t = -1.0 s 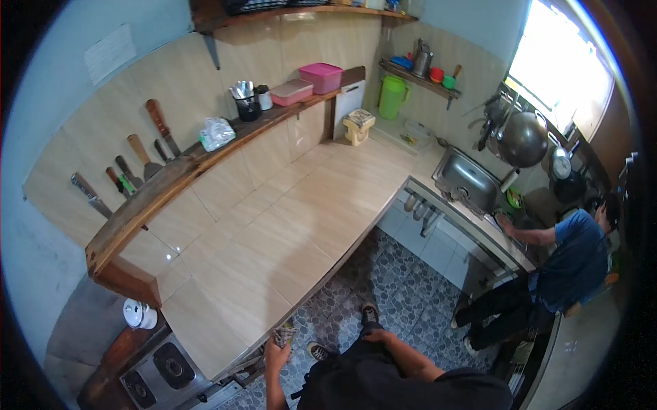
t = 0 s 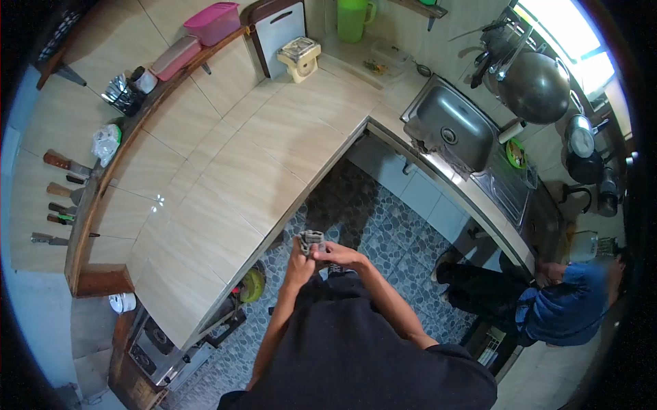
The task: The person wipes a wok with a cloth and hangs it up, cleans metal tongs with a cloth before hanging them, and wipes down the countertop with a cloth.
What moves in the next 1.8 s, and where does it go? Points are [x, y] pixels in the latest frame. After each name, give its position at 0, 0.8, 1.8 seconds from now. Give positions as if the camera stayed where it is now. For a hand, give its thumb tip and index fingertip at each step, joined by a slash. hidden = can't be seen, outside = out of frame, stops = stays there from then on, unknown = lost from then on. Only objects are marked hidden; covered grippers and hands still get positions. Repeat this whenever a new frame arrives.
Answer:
checkered cloth: [311, 242] [310, 170] [346, 125]
left hand: [316, 246]/[305, 237] [308, 159]/[311, 160] [344, 116]/[335, 120]
right hand: [314, 254]/[307, 253] [326, 153]/[315, 165] [423, 132]/[432, 122]

